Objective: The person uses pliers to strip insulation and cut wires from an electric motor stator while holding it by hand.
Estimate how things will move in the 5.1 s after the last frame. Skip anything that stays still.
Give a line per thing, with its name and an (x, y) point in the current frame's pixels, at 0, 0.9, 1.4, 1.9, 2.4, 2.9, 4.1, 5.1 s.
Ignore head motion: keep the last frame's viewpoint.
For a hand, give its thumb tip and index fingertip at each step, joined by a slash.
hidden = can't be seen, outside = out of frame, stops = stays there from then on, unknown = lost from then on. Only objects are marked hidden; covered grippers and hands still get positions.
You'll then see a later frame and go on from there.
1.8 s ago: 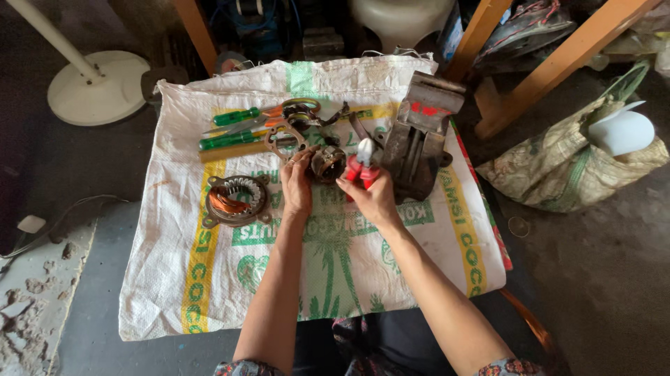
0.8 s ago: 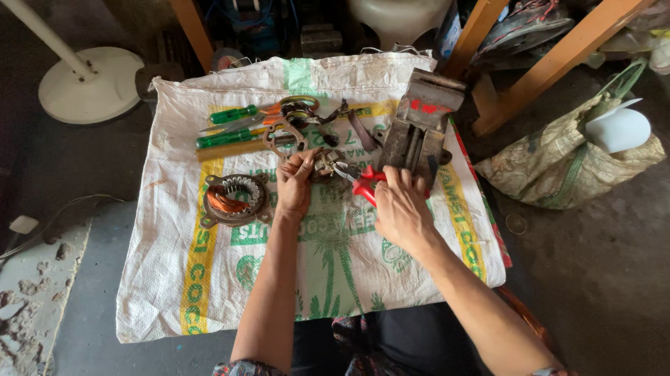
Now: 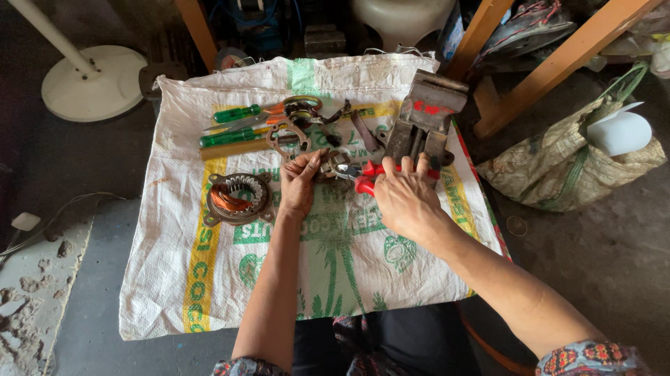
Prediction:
red-handled pliers: (368, 178) (365, 180) (363, 184) (364, 200) (364, 205) (360, 203) (365, 191) (364, 194)
left hand: (319, 158)/(323, 152) (320, 159)/(323, 156) (307, 152)/(320, 151) (304, 145)/(328, 163) (302, 144)/(316, 163) (300, 143)/(318, 161) (310, 148)/(325, 163) (310, 148)/(324, 166)
right hand: (397, 205)/(395, 197) (391, 197)/(389, 186) (387, 202)/(388, 198) (365, 222)/(382, 216) (363, 228)/(374, 230) (353, 223)/(362, 227) (389, 225)/(389, 207) (394, 226)/(382, 194)

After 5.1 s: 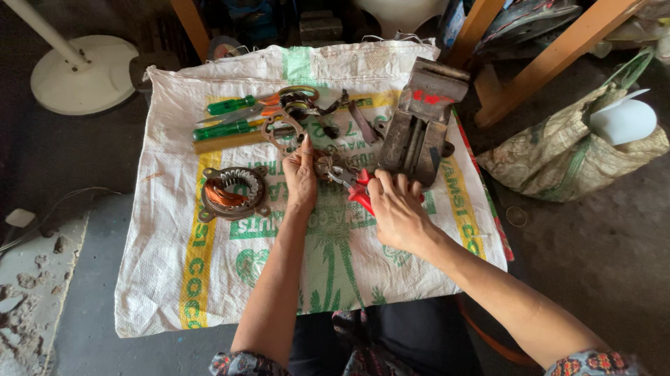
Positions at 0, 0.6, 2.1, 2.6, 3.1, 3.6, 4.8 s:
red-handled pliers: (361, 187) (359, 193) (366, 185) (361, 185) (365, 195) (364, 201) (363, 195)
right hand: (392, 220)/(380, 187) (386, 224)/(377, 211) (399, 217)/(393, 207) (386, 211)/(387, 201) (387, 216)/(394, 211) (391, 226)/(389, 226) (388, 225)/(383, 213)

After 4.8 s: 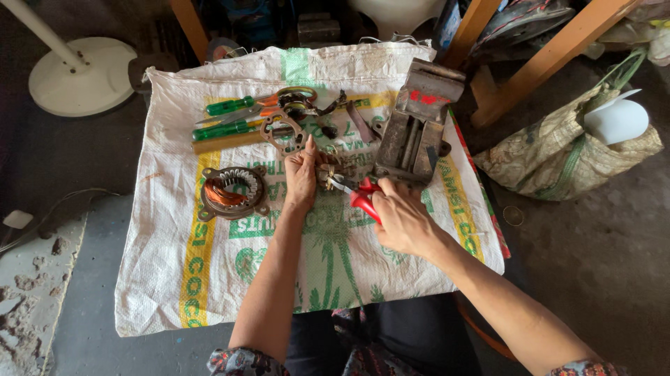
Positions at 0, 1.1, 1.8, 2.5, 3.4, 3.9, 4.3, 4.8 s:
red-handled pliers: (362, 195) (362, 200) (360, 203) (361, 192) (360, 174) (356, 187) (347, 200) (355, 180)
small motor stator with dark windings: (328, 171) (330, 175) (328, 175) (326, 170) (324, 173) (321, 174) (320, 178) (330, 154)
left hand: (309, 140)/(322, 162) (319, 145)/(318, 173) (311, 143)/(315, 166) (308, 137)/(317, 157) (306, 137)/(312, 162) (301, 135)/(314, 162) (288, 133)/(316, 162) (353, 182)/(336, 131)
right hand: (388, 225)/(383, 213) (381, 224)/(384, 222) (388, 225)/(385, 227) (378, 220)/(368, 224) (382, 185)/(377, 169) (377, 214)/(374, 211) (370, 220)/(368, 217) (361, 210)/(358, 205)

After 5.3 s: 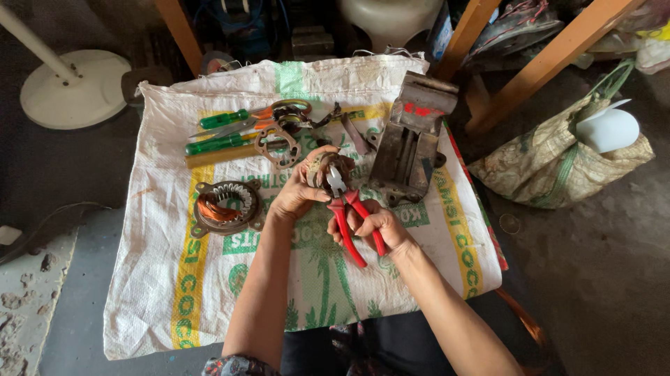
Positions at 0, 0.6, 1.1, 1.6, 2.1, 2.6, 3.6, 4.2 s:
red-handled pliers: (345, 204) (351, 200) (357, 196) (367, 194) (359, 196) (347, 198) (363, 186) (364, 195)
left hand: (329, 201)/(335, 148) (343, 197)/(334, 147) (351, 194)/(333, 146) (348, 189)/(319, 154) (348, 191)/(325, 157) (346, 183)/(322, 153) (346, 185)/(319, 149) (317, 160)/(324, 153)
right hand: (366, 231)/(337, 214) (355, 223)/(350, 221) (363, 218)/(367, 219) (377, 223)/(382, 196) (376, 223)/(377, 203) (368, 220)/(362, 193) (377, 200)/(379, 199) (373, 213)/(379, 205)

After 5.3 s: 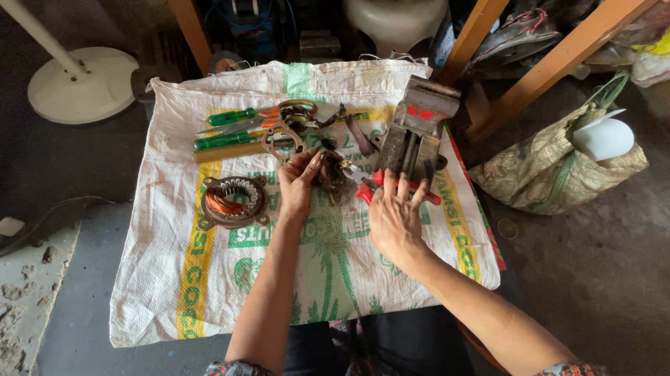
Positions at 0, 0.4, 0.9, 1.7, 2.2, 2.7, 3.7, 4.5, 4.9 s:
red-handled pliers: (373, 186) (367, 184) (365, 185) (363, 183) (358, 189) (355, 198) (367, 199) stops
left hand: (317, 159)/(318, 150) (316, 160)/(315, 150) (310, 158)/(310, 149) (310, 158)/(312, 151) (325, 153)/(320, 157) (332, 159)/(325, 160) (304, 152)/(315, 148) (261, 152)/(323, 146) (328, 178)/(326, 143)
right hand: (391, 217)/(392, 198) (378, 206)/(383, 192) (381, 210)/(383, 194) (378, 204)/(382, 186) (374, 201)/(374, 184) (356, 219)/(372, 213) (376, 211)/(374, 225) (367, 216)/(382, 204) (365, 221)/(379, 208)

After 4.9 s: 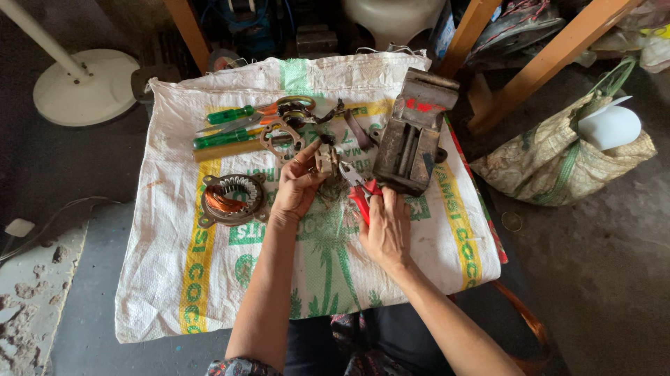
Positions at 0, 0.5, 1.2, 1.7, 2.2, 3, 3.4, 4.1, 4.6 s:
small motor stator with dark windings: (326, 161) (322, 163) (321, 163) (322, 163) (321, 162) (322, 163) (323, 166) (326, 177) (320, 173)
left hand: (322, 176)/(320, 141) (321, 167)/(316, 143) (322, 177)/(315, 143) (320, 168)/(316, 142) (325, 176)/(317, 143) (322, 170)/(315, 145) (248, 159)/(314, 142) (308, 151)/(317, 149) (299, 148)/(311, 148)
right hand: (361, 218)/(375, 205) (357, 219)/(372, 203) (358, 218)/(373, 202) (358, 219)/(372, 205) (360, 218)/(372, 201) (359, 219)/(373, 204) (357, 219)/(372, 203) (365, 215)/(379, 205) (377, 215)/(357, 190)

